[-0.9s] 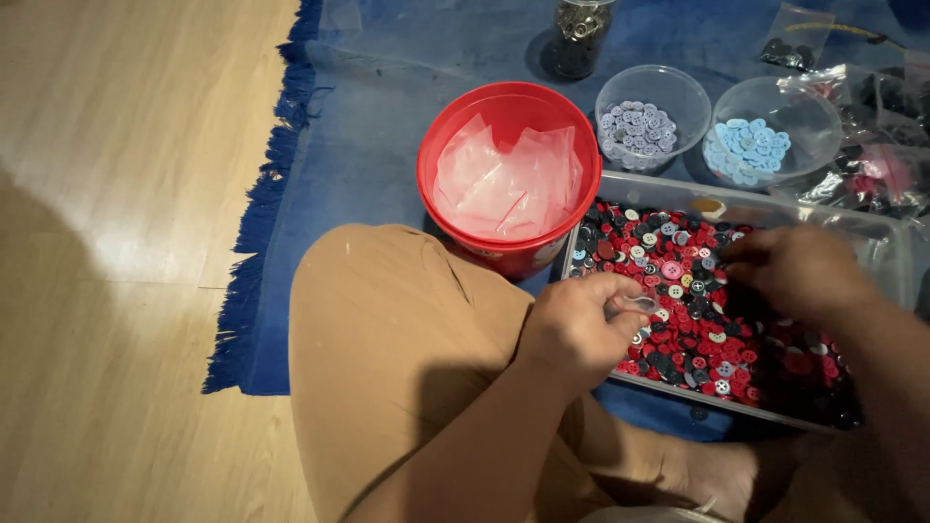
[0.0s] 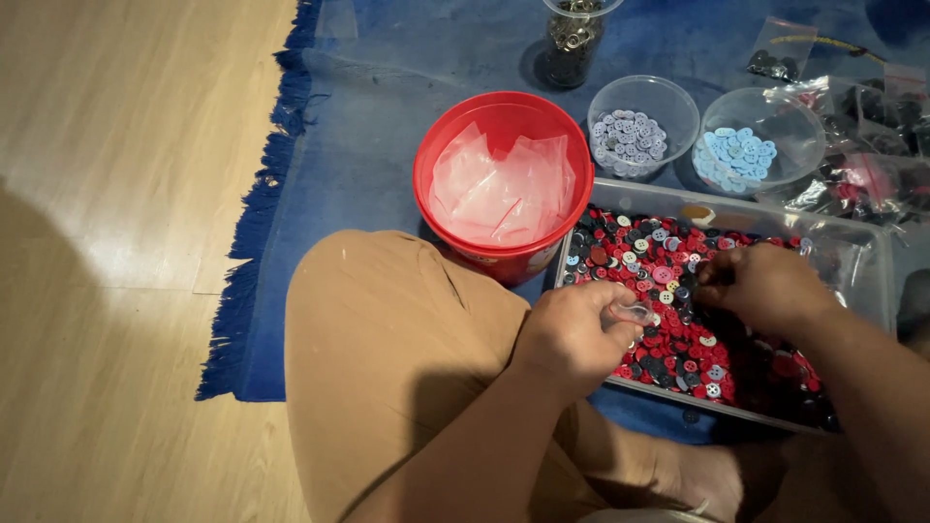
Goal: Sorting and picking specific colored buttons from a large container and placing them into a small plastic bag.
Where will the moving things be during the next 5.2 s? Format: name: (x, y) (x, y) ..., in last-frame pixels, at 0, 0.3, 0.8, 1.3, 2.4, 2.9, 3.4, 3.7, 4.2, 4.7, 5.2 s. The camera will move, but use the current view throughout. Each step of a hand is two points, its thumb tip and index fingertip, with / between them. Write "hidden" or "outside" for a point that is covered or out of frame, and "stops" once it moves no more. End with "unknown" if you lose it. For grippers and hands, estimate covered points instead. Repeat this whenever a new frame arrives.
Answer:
small clear zip bag of black buttons: (629, 314) (627, 315) (627, 312) (630, 311) (609, 309) (608, 309) (608, 308) (607, 307) (624, 343) (652, 314) (653, 316)
black buttons: hidden (718, 274) (703, 273) (685, 271) hidden hidden hidden hidden (621, 365) hidden hidden
left hand: (628, 333)/(628, 306) (627, 335)/(626, 307) (626, 331)/(627, 305) (626, 332)/(623, 297) (619, 321)/(605, 314) (621, 345)/(624, 333) (626, 361)/(636, 351) (644, 325)/(632, 297) (633, 292)/(652, 315) (652, 317)/(647, 305) (646, 320)/(642, 323)
right hand: (706, 302)/(709, 288) (738, 275)/(730, 280) (705, 332)/(704, 317) (694, 283)/(704, 301) (637, 311)/(620, 305) (644, 347)/(639, 342) (674, 360)/(636, 353) (689, 368)/(671, 367) (682, 302)/(652, 290) (666, 325)/(674, 326) (673, 331)/(670, 338)

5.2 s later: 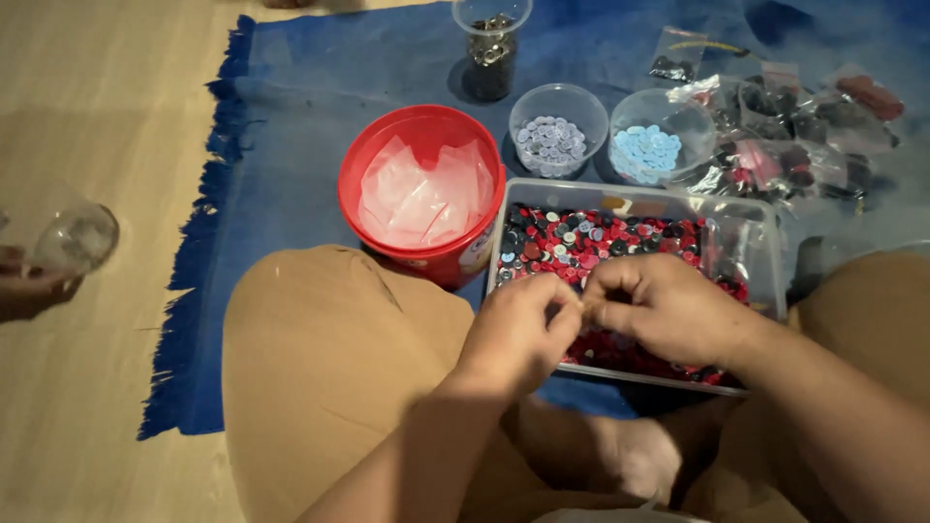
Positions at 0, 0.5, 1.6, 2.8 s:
small clear zip bag of black buttons: (580, 309) (778, 163) hidden hidden
small empty clear zip bag: hidden hidden (578, 336) (593, 311)
left hand: (571, 313)/(570, 316) (497, 174)/(485, 181) (578, 315)/(550, 327) (574, 316)/(567, 318)
right hand: (600, 322)/(598, 329) (766, 180)/(787, 152) (603, 315)/(588, 300) (624, 328)/(616, 317)

